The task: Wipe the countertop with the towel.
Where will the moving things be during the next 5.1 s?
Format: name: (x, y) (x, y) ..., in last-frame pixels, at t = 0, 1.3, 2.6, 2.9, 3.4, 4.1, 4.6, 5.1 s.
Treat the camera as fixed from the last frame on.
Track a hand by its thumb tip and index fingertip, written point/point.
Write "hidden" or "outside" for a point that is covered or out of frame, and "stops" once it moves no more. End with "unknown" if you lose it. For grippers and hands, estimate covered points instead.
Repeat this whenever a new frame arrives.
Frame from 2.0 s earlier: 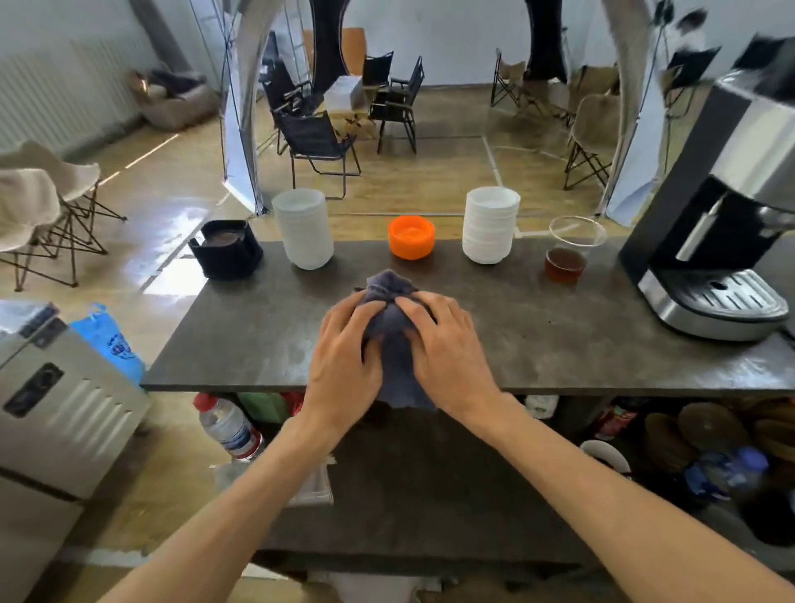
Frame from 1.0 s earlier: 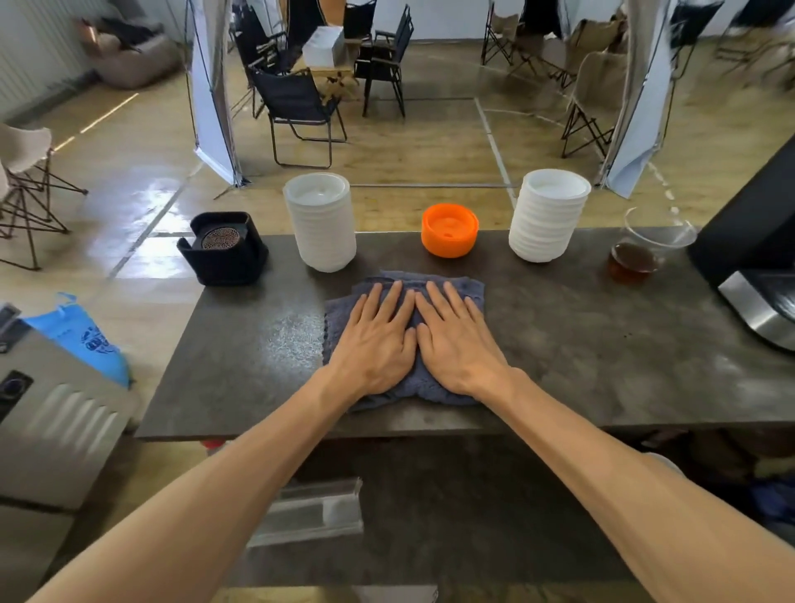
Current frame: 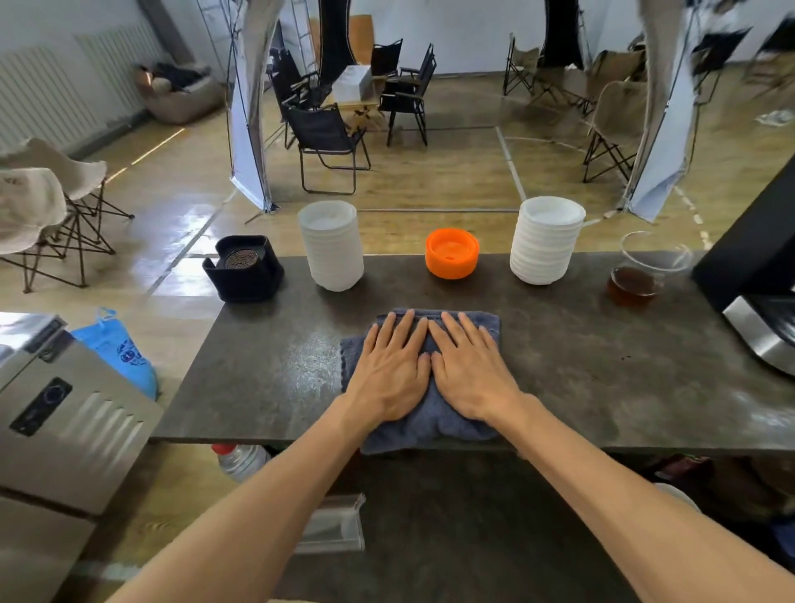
blue-gray towel: (422, 379) (426, 411) (421, 287) (420, 295) (433, 388) (450, 363) (442, 406) (328, 396)
stack of orange lids: (452, 252) (452, 252) (467, 206) (466, 222) (454, 236) (461, 241) (443, 263) (449, 266)
left hand: (426, 349)/(422, 313) (422, 379)/(421, 337) (416, 253)/(412, 238) (445, 269)/(425, 247) (475, 368)/(467, 330) (508, 354)/(490, 305) (481, 382)/(486, 364) (364, 381)/(375, 341)
right hand: (434, 349)/(434, 316) (461, 310)/(465, 281) (446, 231)/(474, 174) (449, 247)/(467, 191) (438, 263)/(452, 203) (447, 269)/(462, 213) (432, 277)/(447, 243) (361, 368)/(377, 336)

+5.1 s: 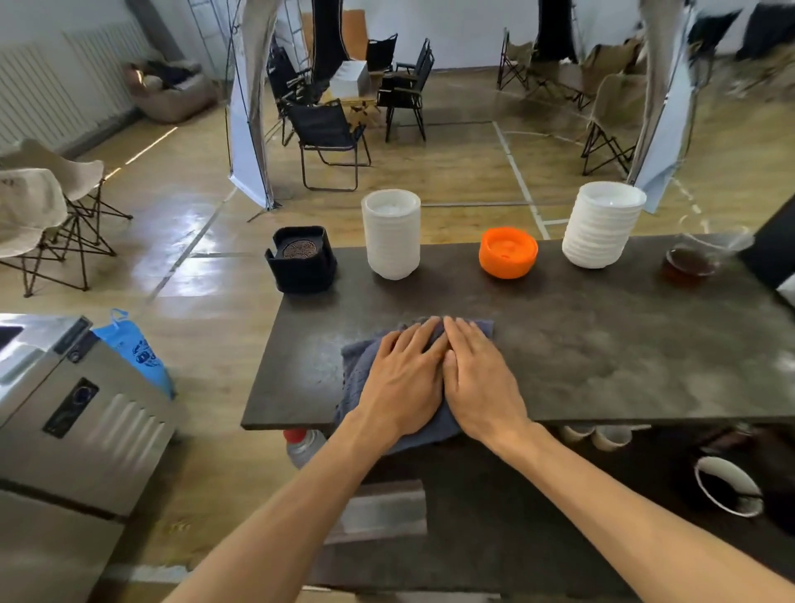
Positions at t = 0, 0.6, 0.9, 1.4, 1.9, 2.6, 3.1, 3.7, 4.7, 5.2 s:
blue-gray towel: (410, 379) (406, 358) (316, 351) (312, 375) (474, 361) (635, 322) (698, 355) (763, 349) outside (695, 395)
left hand: (447, 363)/(452, 325) (406, 365)/(415, 333) (303, 355)/(317, 319) (301, 395)/(299, 357) (484, 367)/(480, 327) (650, 336)/(633, 299) (691, 375)/(676, 330) (779, 356)/(776, 312) outside (688, 446)/(706, 390)
right hand: (449, 350)/(450, 320) (409, 361)/(428, 319) (304, 354)/(330, 312) (304, 390)/(314, 350) (494, 362)/(495, 332) (655, 339)/(650, 309) (714, 372)/(701, 326) (781, 361)/(784, 317) outside (705, 436)/(714, 373)

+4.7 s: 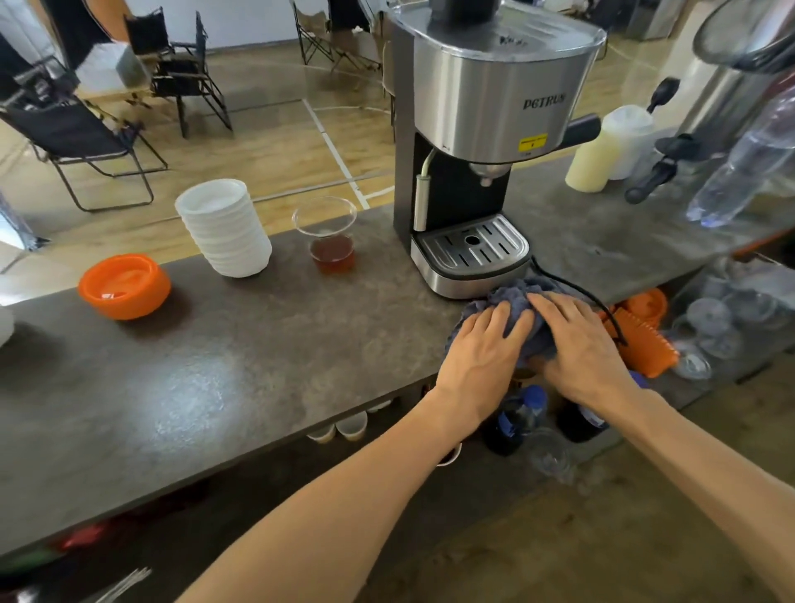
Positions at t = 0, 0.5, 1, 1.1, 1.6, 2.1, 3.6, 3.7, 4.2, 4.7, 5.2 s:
blue-gray towel: (522, 321) (310, 401) (86, 427) (106, 414) (219, 400) (470, 336) (531, 210) (530, 212) (591, 249) (612, 247) (644, 258)
left hand: (510, 356)/(520, 313) (310, 458)/(308, 396) (55, 455)/(33, 385) (102, 447)/(90, 391) (239, 436)/(228, 393) (481, 373)/(467, 317) (541, 209)/(522, 194) (539, 212)/(522, 197) (601, 252)/(579, 230) (642, 237)/(619, 216) (661, 266)/(643, 240)
right hand: (530, 364)/(535, 298) (329, 439)/(326, 370) (112, 436)/(96, 358) (115, 446)/(122, 377) (248, 425)/(247, 388) (498, 366)/(484, 336) (551, 205)/(539, 188) (552, 205)/(539, 190) (617, 246)/(597, 227) (659, 234)/(634, 220) (669, 261)/(640, 249)

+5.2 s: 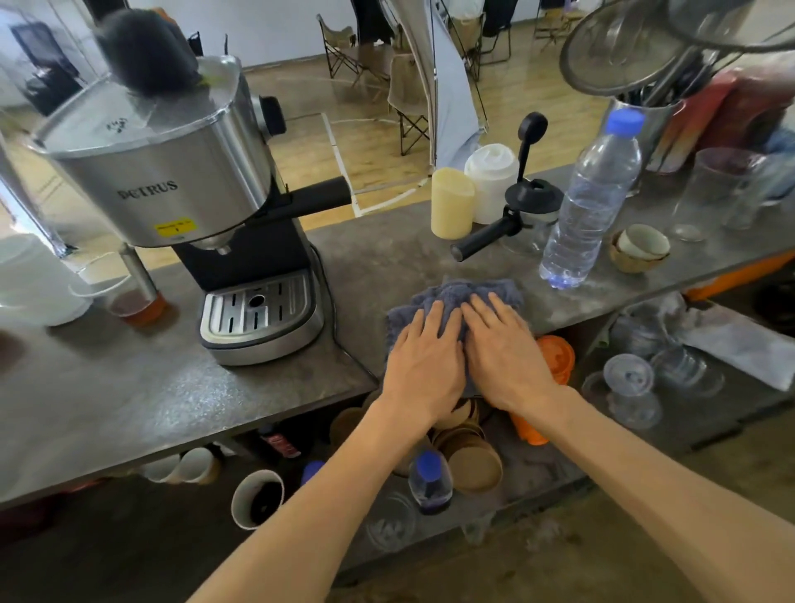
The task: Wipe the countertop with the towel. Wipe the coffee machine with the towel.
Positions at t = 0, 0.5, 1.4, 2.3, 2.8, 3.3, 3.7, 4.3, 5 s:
blue-gray towel: (453, 326) (441, 329) (485, 320) (564, 302) (500, 335) (418, 351) (418, 353) (142, 74) (117, 126)
clear water bottle with blue cap: (591, 201) (591, 201) (601, 194) (724, 155) (641, 170) (570, 209) (561, 185) stops
left hand: (460, 338)/(456, 304) (464, 333)/(449, 291) (530, 331)/(505, 281) (610, 316)/(598, 274) (506, 359)/(518, 330) (425, 378)/(420, 336) (415, 391)/(426, 350) (158, 164)/(144, 47) (134, 128)/(152, 88)
right hand: (467, 334)/(467, 312) (467, 318)/(459, 290) (559, 254)/(590, 243) (636, 236)/(673, 228) (574, 242)/(611, 231) (530, 280)/(577, 259) (433, 356)/(457, 333) (196, 32)/outside (166, 68)/(157, 68)

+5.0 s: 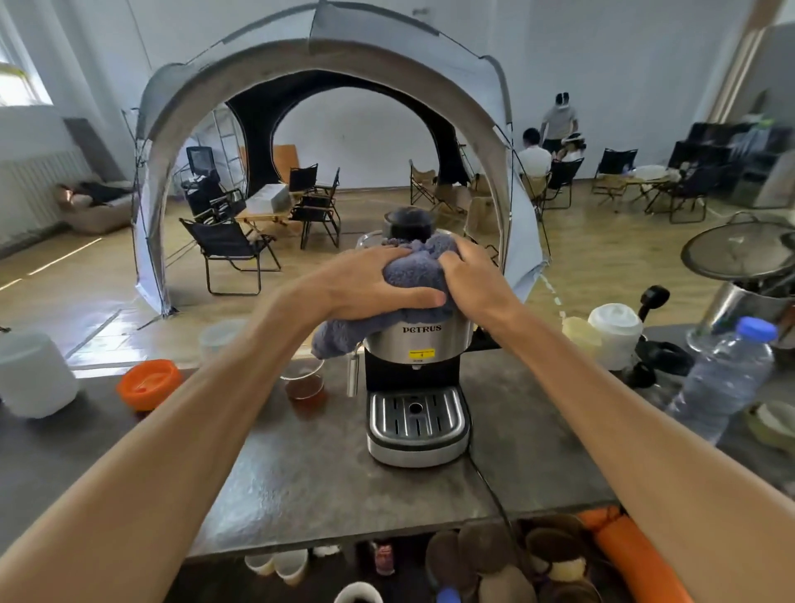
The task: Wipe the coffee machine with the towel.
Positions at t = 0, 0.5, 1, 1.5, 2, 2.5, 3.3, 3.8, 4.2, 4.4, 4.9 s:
blue-gray towel: (404, 283) (450, 287) (437, 290) (468, 288) (464, 268) (462, 285) (410, 319) (404, 321) (464, 321) (486, 324) (474, 314)
left hand: (448, 298)/(431, 263) (452, 317)/(441, 272) (450, 320)/(436, 259) (449, 311)/(460, 259) (528, 248)/(462, 221) (398, 235)/(409, 229) (325, 224)/(358, 241) (311, 235)/(383, 260) (355, 258)/(387, 252) (397, 275)/(405, 281) (384, 288)/(391, 283)
right hand: (443, 252)/(427, 248) (464, 233)/(438, 263) (463, 237)/(440, 273) (503, 246)/(483, 253) (486, 218)/(489, 201) (427, 249)/(433, 250) (343, 262)/(370, 271) (338, 265)/(362, 278) (446, 265)/(465, 274) (476, 262)/(489, 277) (485, 255)/(490, 264)

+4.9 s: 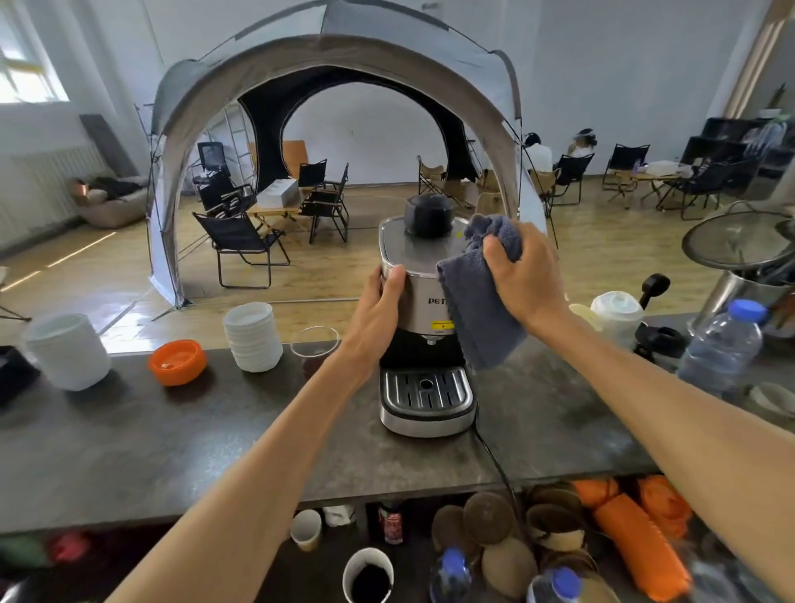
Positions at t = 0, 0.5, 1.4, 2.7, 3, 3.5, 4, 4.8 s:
blue-gray towel: (479, 292) (519, 351) (198, 462) outside outside outside outside outside
left hand: (397, 267)/(403, 264) (377, 326)/(366, 316) (195, 447)/(200, 415) outside/(111, 593) outside/(176, 591) outside outside outside
right hand: (490, 238)/(495, 246) (542, 304)/(538, 310) (230, 391)/(242, 394) outside/(114, 580) outside/(194, 578) outside outside outside/(255, 592)

